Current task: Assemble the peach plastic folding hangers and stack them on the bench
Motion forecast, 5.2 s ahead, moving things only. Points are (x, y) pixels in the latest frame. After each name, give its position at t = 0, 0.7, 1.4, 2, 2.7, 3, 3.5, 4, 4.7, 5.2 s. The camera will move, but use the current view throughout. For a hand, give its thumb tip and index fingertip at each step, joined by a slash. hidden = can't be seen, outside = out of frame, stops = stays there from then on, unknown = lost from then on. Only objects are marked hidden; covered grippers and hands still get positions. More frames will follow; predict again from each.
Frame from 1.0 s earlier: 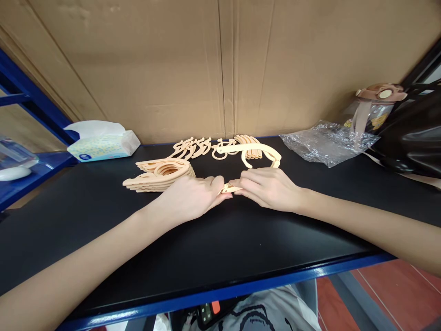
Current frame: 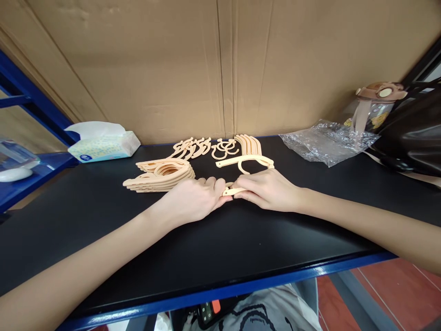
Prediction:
peach plastic folding hanger: (258, 161) (258, 161) (259, 162) (258, 164) (255, 168) (255, 167) (256, 160) (248, 178) (254, 187) (251, 189)
left hand: (229, 194)/(212, 194) (228, 195)/(212, 195) (229, 197)/(213, 196) (227, 200)/(214, 197) (228, 206)/(215, 200) (229, 204)/(216, 201) (228, 200)/(220, 203) (229, 198)/(220, 201) (223, 199)/(230, 199) (223, 195)/(242, 186)
right hand: (238, 194)/(238, 192) (238, 194)/(237, 192) (239, 194)/(237, 193) (238, 197)/(239, 195) (238, 199)/(237, 198) (238, 200)/(236, 199) (237, 200)/(236, 188) (246, 169)/(244, 171) (245, 163)/(241, 159) (245, 166)/(242, 161)

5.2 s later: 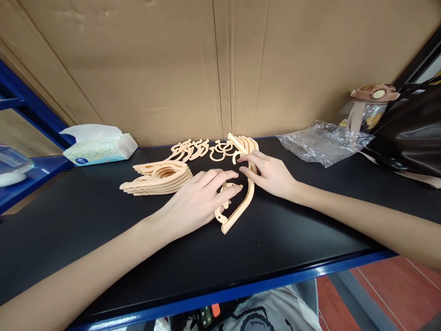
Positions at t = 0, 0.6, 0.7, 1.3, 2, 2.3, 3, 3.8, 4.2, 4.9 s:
peach plastic folding hanger: (249, 191) (249, 192) (249, 192) (231, 183) (224, 182) (226, 197) (223, 195) (219, 196) stops
small peach hanger end piece: (233, 186) (233, 186) (233, 186) (233, 186) (233, 186) (233, 186) (233, 186) (237, 185) (239, 179) (242, 184)
left hand: (221, 197)/(240, 189) (236, 215)/(234, 200) (235, 225)/(233, 210) (221, 172)/(220, 172) (220, 175)/(218, 185) (224, 184)/(214, 192) (217, 185)/(215, 178) (215, 186)/(221, 178) (214, 182)/(216, 180) (215, 187)/(214, 190)
right hand: (244, 168)/(240, 164) (243, 170)/(240, 168) (244, 170)/(240, 169) (241, 173)/(237, 173) (235, 194)/(229, 181) (237, 188)/(233, 180) (238, 183)/(239, 185) (242, 192)/(247, 188) (251, 191)/(268, 196) (252, 189)/(244, 191)

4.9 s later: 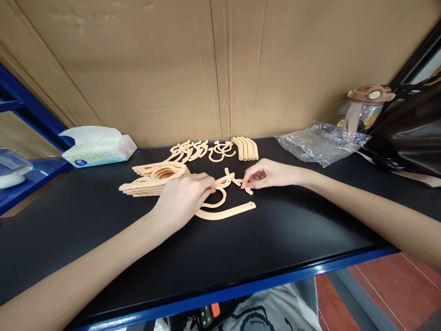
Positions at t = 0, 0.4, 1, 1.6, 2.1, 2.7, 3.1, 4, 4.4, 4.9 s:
peach plastic folding hanger: (218, 198) (218, 197) (216, 198) (222, 201) (225, 185) (225, 184) (225, 185) (227, 186) stops
small peach hanger end piece: (240, 184) (245, 190) (240, 188) (239, 178) (240, 173) (241, 175) (242, 175) (238, 179) (239, 179) (240, 182)
left hand: (213, 187)/(213, 190) (213, 187)/(212, 189) (214, 187)/(218, 181) (231, 208)/(226, 209) (226, 190)/(221, 196) (225, 188)/(220, 195) (226, 190)/(222, 197) (226, 193)/(230, 193) (226, 192)/(234, 191) (227, 194)/(236, 183)
right hand: (250, 189)/(243, 191) (248, 197)/(246, 194) (240, 191)/(249, 188) (241, 177)/(244, 179) (246, 173)/(246, 182) (242, 176)/(244, 186) (235, 183)/(249, 185) (236, 183)/(250, 187) (237, 185)/(249, 182) (238, 188)/(250, 182)

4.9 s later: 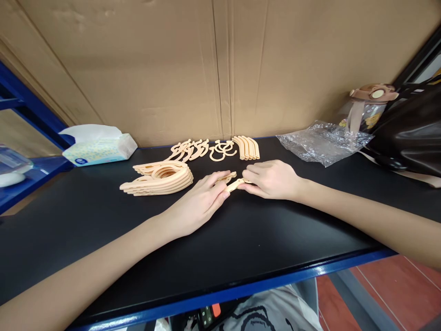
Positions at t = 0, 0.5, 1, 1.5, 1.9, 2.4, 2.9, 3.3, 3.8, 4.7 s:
peach plastic folding hanger: (230, 187) (231, 187) (231, 187) (226, 199) (217, 190) (214, 186) (207, 179) stops
small peach hanger end piece: (242, 181) (245, 182) (246, 184) (259, 160) (233, 153) (233, 151) (229, 145) (227, 159) (232, 155) (235, 178)
left hand: (228, 194)/(238, 183) (229, 195)/(239, 181) (229, 193)/(235, 190) (222, 185)/(225, 191) (218, 180)/(213, 170) (211, 165)/(209, 168) (194, 157)/(197, 165) (193, 157)/(195, 163) (193, 156)/(195, 163) (200, 159)/(201, 163)
right hand: (239, 187)/(252, 182) (239, 188)/(252, 183) (240, 189)/(252, 184) (251, 191)/(250, 194) (243, 176)/(237, 178) (241, 175)/(243, 179) (241, 168)/(242, 173) (238, 179)/(244, 182) (238, 182)/(249, 180) (238, 180)/(233, 183)

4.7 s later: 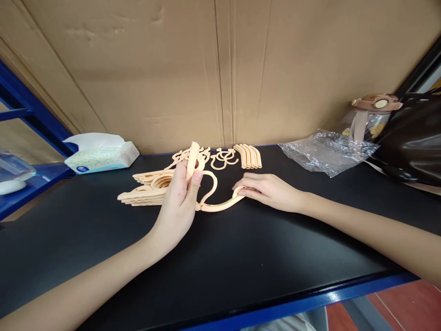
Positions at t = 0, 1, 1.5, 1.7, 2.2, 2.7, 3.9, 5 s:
peach plastic folding hanger: (211, 193) (226, 204) (247, 213) (249, 214) (250, 217) (249, 215) (231, 188) (231, 193)
left hand: (201, 172)/(203, 175) (223, 195)/(224, 180) (223, 209)/(239, 201) (226, 212)/(240, 204) (228, 209)/(234, 208) (225, 214)/(240, 212) (230, 207)/(226, 176) (230, 212)/(232, 178)
right hand: (241, 193)/(235, 195) (240, 196)/(236, 188) (251, 185)/(239, 183) (250, 185)/(238, 185) (245, 188)/(234, 186) (246, 182)/(243, 183) (241, 181)/(248, 191) (241, 186)/(246, 192)

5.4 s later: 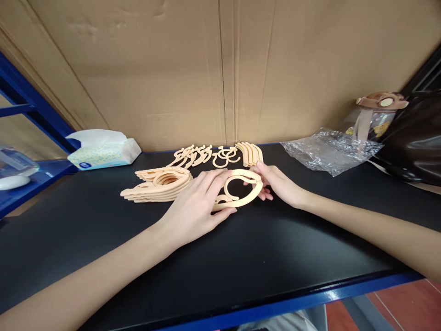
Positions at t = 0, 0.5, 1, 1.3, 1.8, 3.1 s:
peach plastic folding hanger: (234, 188) (215, 176) (160, 171) (160, 177) stops
left hand: (232, 207)/(237, 175) (211, 192)/(212, 145) (156, 168)/(163, 148) (159, 186)/(161, 159) (153, 189)/(160, 160) (151, 194)/(156, 158)
right hand: (254, 163)/(251, 189) (251, 163)/(249, 185) (247, 173)/(249, 188) (246, 175)/(248, 189) stops

